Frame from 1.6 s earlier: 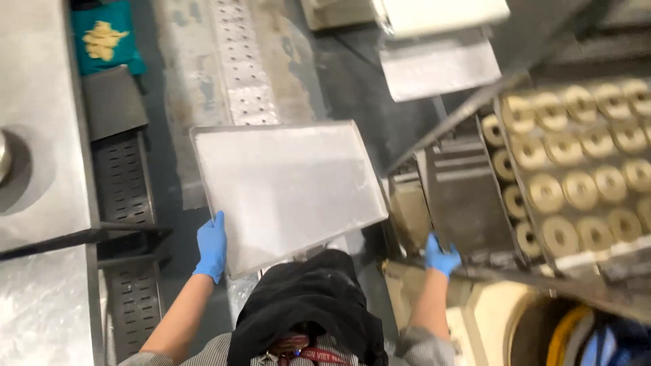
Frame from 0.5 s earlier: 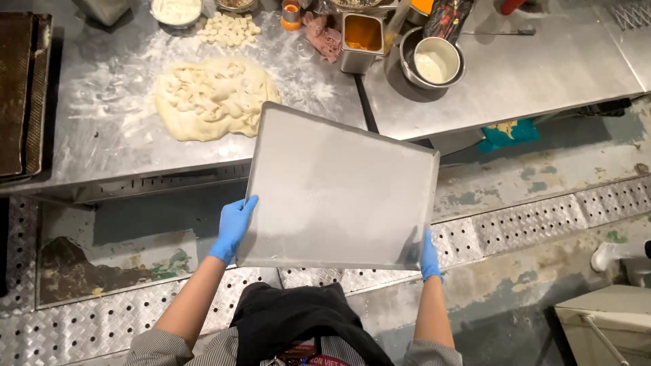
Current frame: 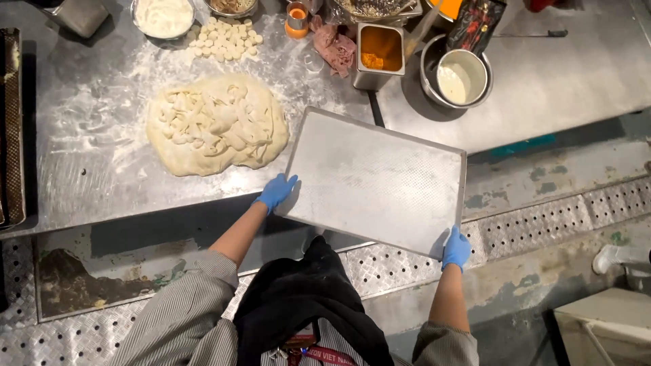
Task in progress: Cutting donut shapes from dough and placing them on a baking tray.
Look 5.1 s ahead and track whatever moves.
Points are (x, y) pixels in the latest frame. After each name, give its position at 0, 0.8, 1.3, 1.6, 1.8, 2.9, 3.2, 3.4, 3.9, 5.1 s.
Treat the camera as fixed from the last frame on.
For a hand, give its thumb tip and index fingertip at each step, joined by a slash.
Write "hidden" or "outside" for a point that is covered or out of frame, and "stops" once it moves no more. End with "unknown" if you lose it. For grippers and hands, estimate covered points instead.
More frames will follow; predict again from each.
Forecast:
silver perforated baking tray: (373, 183) (373, 135) (373, 135) (373, 135) (373, 135) (382, 147) (382, 149) (379, 147) (372, 144) (373, 148)
left hand: (293, 175)/(285, 181) (219, 73)/(222, 75) (111, 93)/(120, 93) (104, 98)/(112, 97) (153, 77)/(160, 77) (285, 154)/(283, 158) stops
right hand: (454, 224)/(452, 232) (327, 90)/(328, 83) (159, 26)/(156, 23) (168, 14)/(166, 14) (237, 17)/(236, 15) (348, 113)/(362, 93) (299, 147)/(304, 121) (353, 121)/(370, 107) (383, 142)/(409, 145) (365, 132)/(383, 120)

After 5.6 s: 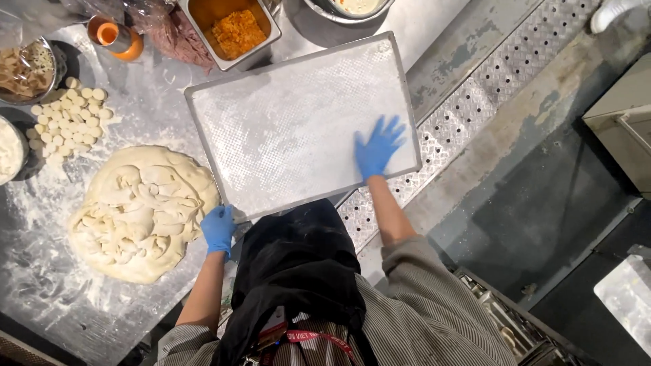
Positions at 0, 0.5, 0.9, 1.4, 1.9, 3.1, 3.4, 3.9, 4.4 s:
bunch of small dough rounds: (70, 121) (70, 121) (70, 121) (70, 121) (99, 130) (242, 124) stops
smaller bunch of dough rounds: hidden hidden hidden hidden (64, 119) (64, 119) (64, 119) (64, 119) (75, 102)
left hand: (230, 206)/(226, 210) (228, 208)/(226, 212) (214, 215)/(217, 222) (75, 181)/(20, 175) (100, 136)/(64, 121) (128, 142)/(113, 138) (143, 118)/(139, 107) (116, 138)/(86, 127) (65, 119)/(19, 103)
right hand: (348, 137)/(376, 118) (406, 145)/(421, 140) (392, 116)/(410, 108) (117, 125)/(88, 97) (99, 131)/(94, 120) (143, 142)/(121, 128) (163, 123)/(150, 110) (234, 115)/(223, 102) (92, 113)/(69, 89)

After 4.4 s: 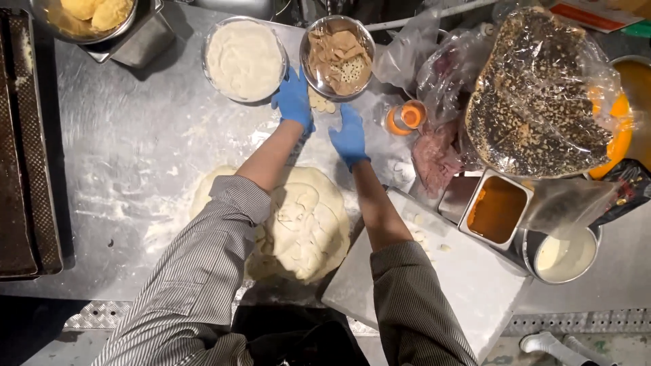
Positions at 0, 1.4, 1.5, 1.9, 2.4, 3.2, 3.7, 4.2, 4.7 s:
bunch of small dough rounds: (418, 234) (418, 234) (418, 234) (418, 234) (406, 256) (393, 258) (392, 257) (393, 252) (384, 257)
left hand: (301, 103)/(297, 68) (306, 105)/(287, 81) (307, 98)/(298, 79) (373, 202)/(376, 188) (387, 283)/(393, 270) (368, 299)/(368, 282) (357, 292)/(359, 286) (371, 304)/(374, 297) (356, 302)/(360, 283)
right hand: (330, 130)/(341, 106) (320, 178)/(328, 167) (305, 160)/(310, 152) (381, 233)/(386, 218) (410, 290)/(418, 285) (386, 299)/(407, 277) (408, 264)/(430, 250) (399, 298)/(414, 281) (394, 289)/(418, 274)

